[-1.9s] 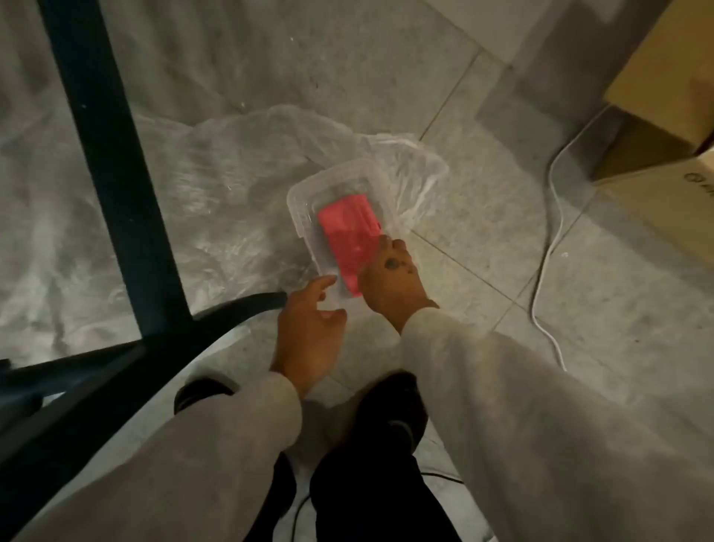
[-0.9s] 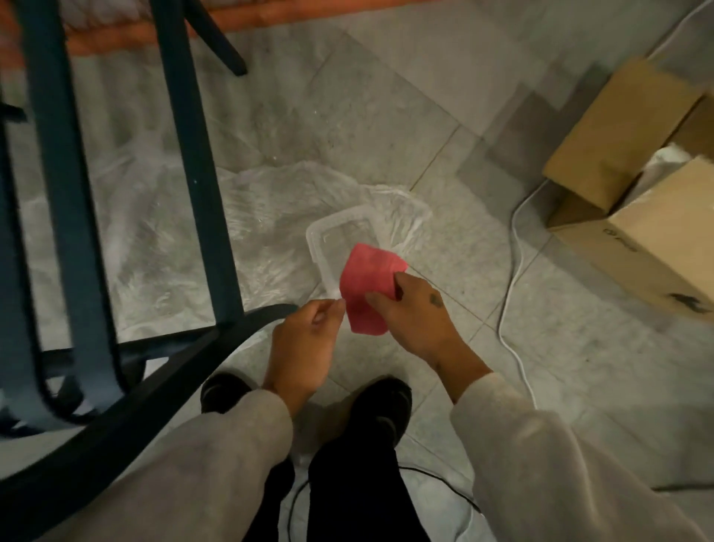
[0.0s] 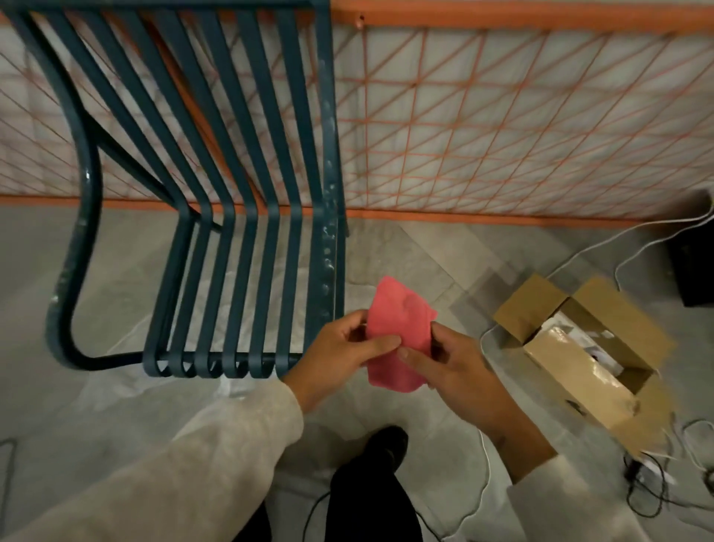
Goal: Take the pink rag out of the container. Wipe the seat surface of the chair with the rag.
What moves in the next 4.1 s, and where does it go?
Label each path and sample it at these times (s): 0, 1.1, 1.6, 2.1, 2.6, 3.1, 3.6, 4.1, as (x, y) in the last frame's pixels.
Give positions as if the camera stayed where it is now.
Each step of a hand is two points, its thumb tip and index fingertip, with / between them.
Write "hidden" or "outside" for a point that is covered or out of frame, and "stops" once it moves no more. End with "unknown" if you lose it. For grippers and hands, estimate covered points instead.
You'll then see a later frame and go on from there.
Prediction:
pink rag: (399, 331) (138, 339) (162, 339) (145, 320) (151, 335) (223, 363) (279, 348) (277, 358)
left hand: (399, 344)/(396, 321) (140, 355)/(150, 341) (161, 356)/(164, 340) (141, 360)/(139, 344) (139, 372)/(144, 360) (195, 372)/(197, 349) (242, 375)/(249, 348) (243, 381)/(249, 351)
right hand: (400, 351)/(399, 343) (118, 340)/(138, 328) (152, 344)/(161, 322) (150, 326)/(141, 316) (157, 340)/(152, 332) (223, 354)/(217, 343) (280, 357)/(284, 340) (278, 375)/(281, 350)

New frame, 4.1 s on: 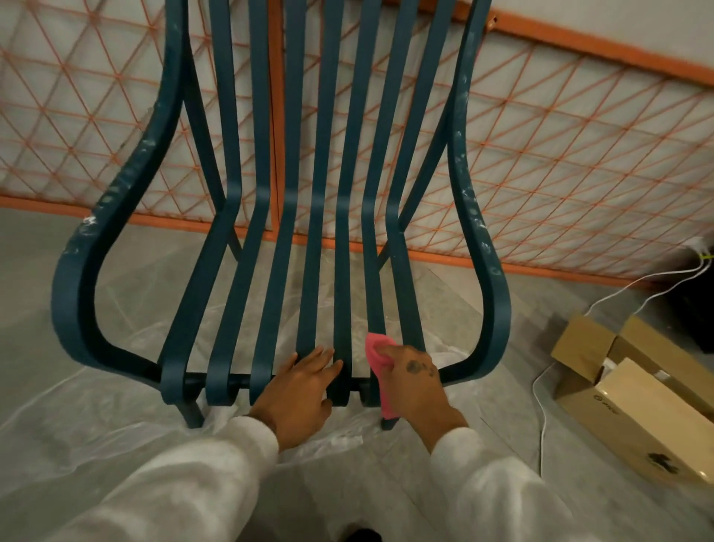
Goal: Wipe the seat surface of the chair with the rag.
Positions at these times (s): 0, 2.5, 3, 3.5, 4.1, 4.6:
pink rag: (380, 361) hidden (407, 251) (425, 280) (396, 223) (409, 297)
left hand: (339, 392)/(347, 347) (407, 273)/(394, 238) (407, 272)/(397, 237) (405, 277)/(394, 234) (392, 273)/(387, 232) (387, 269)/(390, 238)

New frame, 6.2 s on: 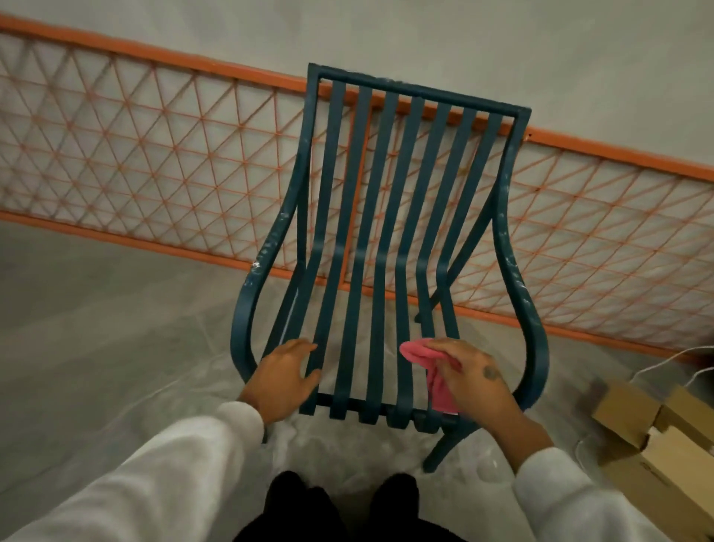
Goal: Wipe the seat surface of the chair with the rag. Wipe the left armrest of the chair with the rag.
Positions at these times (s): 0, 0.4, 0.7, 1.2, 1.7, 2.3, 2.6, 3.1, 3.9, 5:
pink rag: (433, 367) (377, 339) (380, 295) (342, 264) (327, 322) (312, 269) (304, 303) (319, 273) (228, 321) (289, 292)
left hand: (320, 369)/(315, 340) (322, 348)/(312, 324) (333, 331)/(319, 311) (330, 332)/(318, 318) (329, 333)/(320, 322) (329, 330)/(317, 328) (327, 331)/(321, 326) (309, 282)/(326, 277) (238, 314)/(235, 306) (292, 289)/(288, 285)
right hand: (435, 353)/(416, 347) (380, 333)/(371, 330) (381, 293)/(376, 289) (339, 258)/(332, 256) (326, 326)/(314, 322) (314, 274)/(305, 268) (311, 311)/(297, 307) (310, 279)/(325, 239) (296, 316)/(293, 306) (292, 304)/(303, 280)

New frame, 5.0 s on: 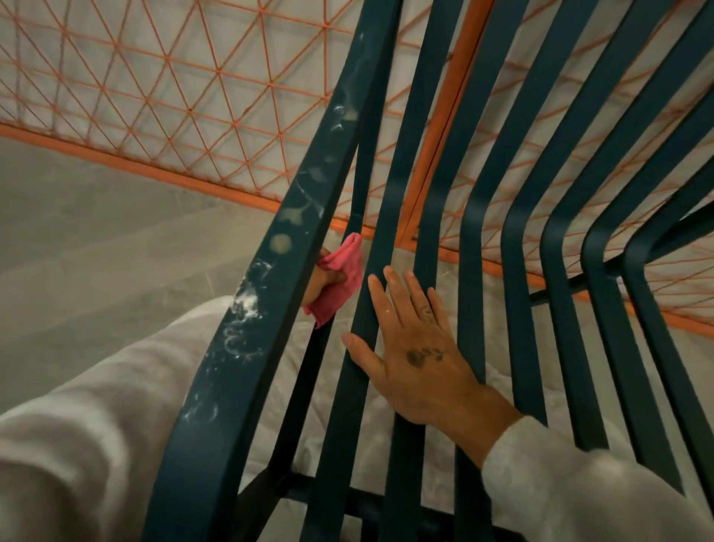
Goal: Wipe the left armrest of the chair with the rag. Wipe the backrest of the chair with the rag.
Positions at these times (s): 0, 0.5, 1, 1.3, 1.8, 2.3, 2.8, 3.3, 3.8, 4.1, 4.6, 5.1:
pink rag: (340, 279) (318, 343) (289, 426) (187, 432) hidden hidden hidden outside (173, 482) (184, 530) (250, 489) (277, 424)
right hand: (352, 334)/(373, 269) (349, 335)/(373, 271) (361, 372)/(374, 307) (398, 438)/(393, 347) unknown

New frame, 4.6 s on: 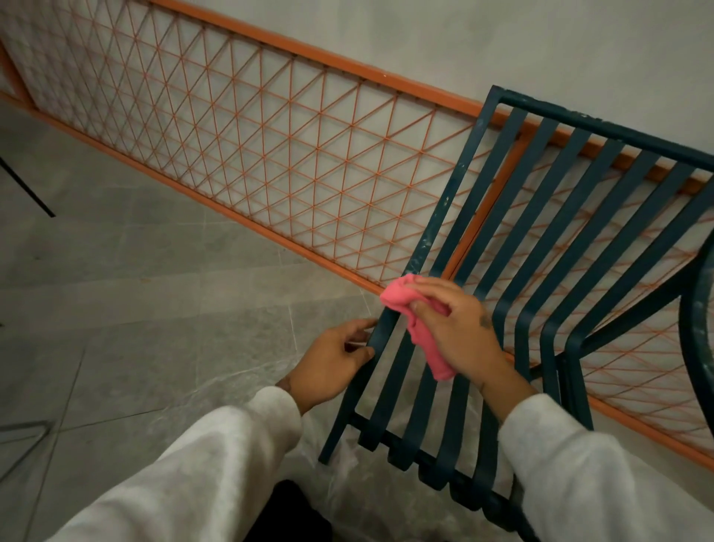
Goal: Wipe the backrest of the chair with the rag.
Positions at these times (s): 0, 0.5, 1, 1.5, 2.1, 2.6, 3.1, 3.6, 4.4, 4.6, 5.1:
pink rag: (415, 313) (409, 318) (410, 308) (398, 292) (392, 313) (408, 330) (410, 364) (416, 266) (406, 296) (398, 275) (388, 287)
left hand: (371, 347)/(379, 317) (379, 331)/(393, 317) (380, 331)/(391, 320) (380, 332)/(392, 325) (381, 331)/(393, 330) (390, 327)/(400, 303) (393, 324)/(397, 305) (401, 306)/(400, 290) (403, 313)/(401, 328) (404, 339)/(392, 348) (399, 348)/(390, 354)
right hand: (412, 303)/(404, 281) (412, 314)/(400, 300) (416, 304)/(400, 295) (408, 295)/(388, 286) (397, 326)/(386, 298) (414, 306)/(414, 304) (419, 340)/(412, 326) (418, 253)/(410, 239) (410, 292)/(384, 286) (399, 267)/(387, 275) (390, 281)/(384, 292)

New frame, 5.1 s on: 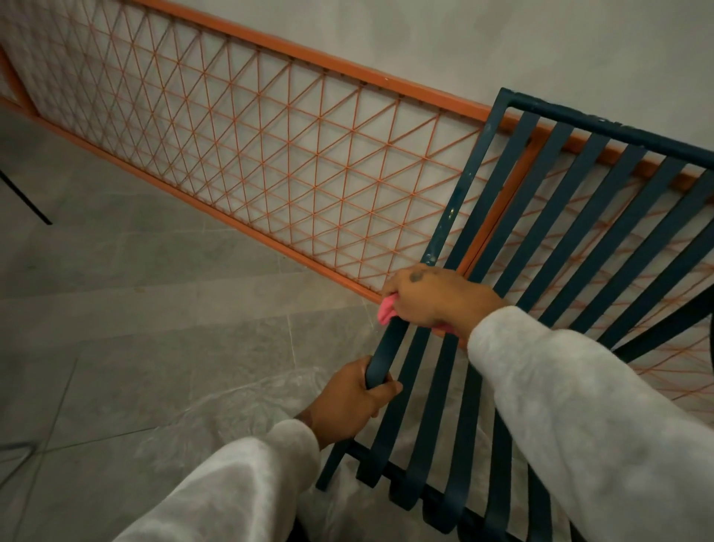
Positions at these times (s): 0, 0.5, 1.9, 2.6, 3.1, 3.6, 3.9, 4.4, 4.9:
pink rag: (388, 310) (406, 360) (411, 347) (421, 367) (475, 271) (432, 277) (435, 250) (433, 260) (433, 274)
left hand: (400, 379)/(390, 385) (392, 386)/(390, 383) (396, 383)/(391, 374) (393, 390)/(393, 369) (427, 309)/(426, 293) (424, 304)/(433, 295) (424, 304)/(425, 293) (426, 305)/(428, 299) (437, 293)/(441, 287)
right hand: (390, 303)/(383, 315) (404, 349)/(403, 312) (406, 312)/(413, 319) (412, 327)/(407, 340) (471, 241)/(467, 237) (433, 278)/(418, 259) (439, 251)/(422, 243) (436, 257)/(428, 247) (439, 281)/(432, 255)

